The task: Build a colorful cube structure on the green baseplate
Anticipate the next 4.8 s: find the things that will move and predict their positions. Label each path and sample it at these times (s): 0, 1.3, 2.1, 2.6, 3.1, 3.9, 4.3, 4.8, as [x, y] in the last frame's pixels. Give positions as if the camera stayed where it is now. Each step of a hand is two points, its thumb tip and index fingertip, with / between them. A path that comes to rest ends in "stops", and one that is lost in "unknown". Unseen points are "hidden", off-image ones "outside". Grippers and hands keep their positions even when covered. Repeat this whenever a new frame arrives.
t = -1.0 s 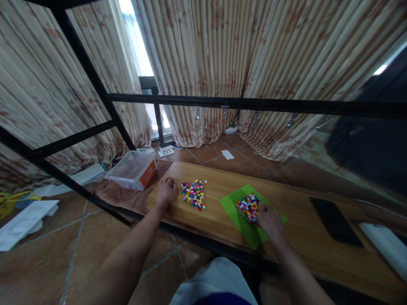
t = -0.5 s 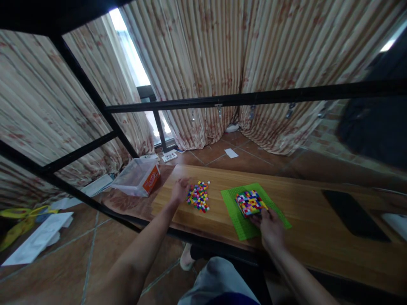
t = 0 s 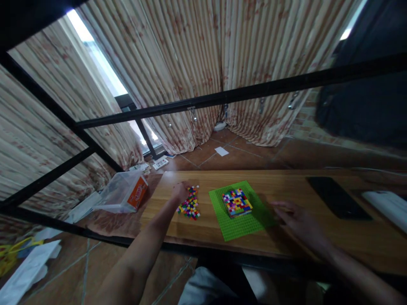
right hand: [275, 209]/[271, 206] [281, 209]/[273, 209] [277, 212]/[271, 215] stops

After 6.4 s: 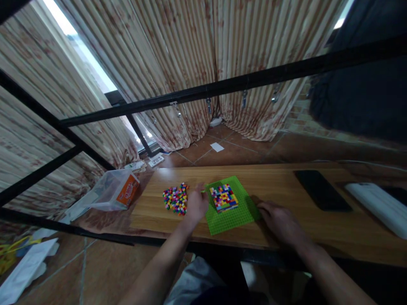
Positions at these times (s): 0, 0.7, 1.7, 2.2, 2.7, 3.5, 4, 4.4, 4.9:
small orange brick: hidden hidden [201, 180] [226, 194] [222, 228] [222, 183] [222, 184] [222, 185] hidden
right hand: [261, 209]/[255, 211] [258, 213]/[254, 212] [257, 213]/[252, 213] [245, 207]/[240, 201] [227, 226]/[225, 226] [223, 185]/[223, 183] [222, 186]/[223, 185] [221, 187]/[223, 186] [231, 187]/[234, 184]

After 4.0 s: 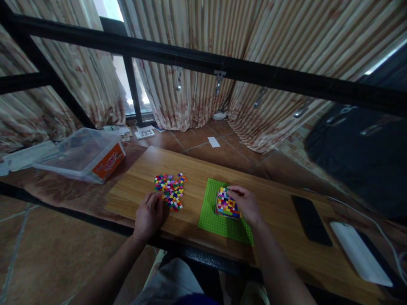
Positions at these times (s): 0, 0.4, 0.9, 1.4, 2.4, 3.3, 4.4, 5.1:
left hand: [162, 200]/[164, 195] [162, 200]/[164, 195] [162, 200]/[164, 196] [201, 196]/[204, 197] [225, 192]/[228, 193] [221, 186]/[225, 184] [225, 185]/[229, 190] [219, 182]/[221, 188]
right hand: [227, 191]/[226, 190] [227, 192]/[226, 190] [237, 195]/[237, 191] [260, 216]/[255, 214] [258, 214]/[250, 212] stops

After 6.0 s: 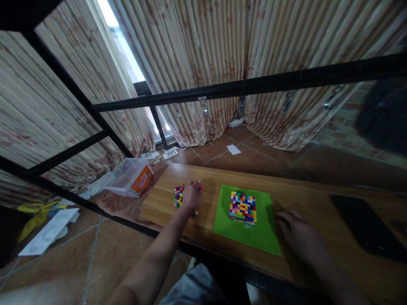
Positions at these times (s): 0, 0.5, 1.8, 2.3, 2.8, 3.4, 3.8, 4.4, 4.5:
left hand: [199, 192]/[202, 188] [206, 192]/[204, 191] [210, 193]/[208, 195] [204, 196]/[206, 199] [204, 193]/[204, 196] [208, 195]/[206, 195] [202, 196]/[205, 199] [211, 196]/[217, 196] [221, 198]/[225, 195]

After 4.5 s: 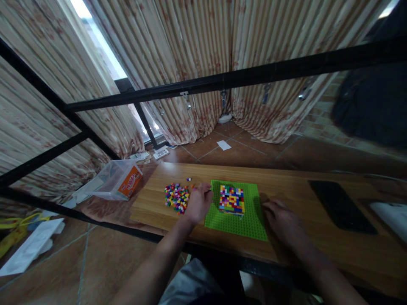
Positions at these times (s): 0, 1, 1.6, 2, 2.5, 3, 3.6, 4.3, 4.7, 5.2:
left hand: [211, 193]/[215, 190] [228, 190]/[231, 192] [225, 189]/[227, 190] [222, 185]/[224, 179] [230, 185]/[233, 189] [225, 184]/[230, 188] [198, 191]/[201, 192] [218, 193]/[222, 194] [223, 194]/[223, 192] [223, 193]/[221, 192]

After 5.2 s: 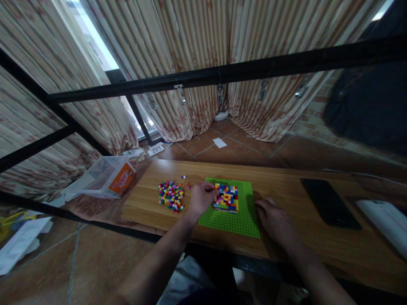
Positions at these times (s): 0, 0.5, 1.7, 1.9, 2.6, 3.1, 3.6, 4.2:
left hand: [218, 191]/[215, 190] [216, 191]/[216, 191] [215, 183]/[214, 192] [216, 185]/[215, 193] [216, 186]/[218, 190] [180, 187]/[184, 184] [183, 179]/[186, 177] [184, 189]/[188, 189]

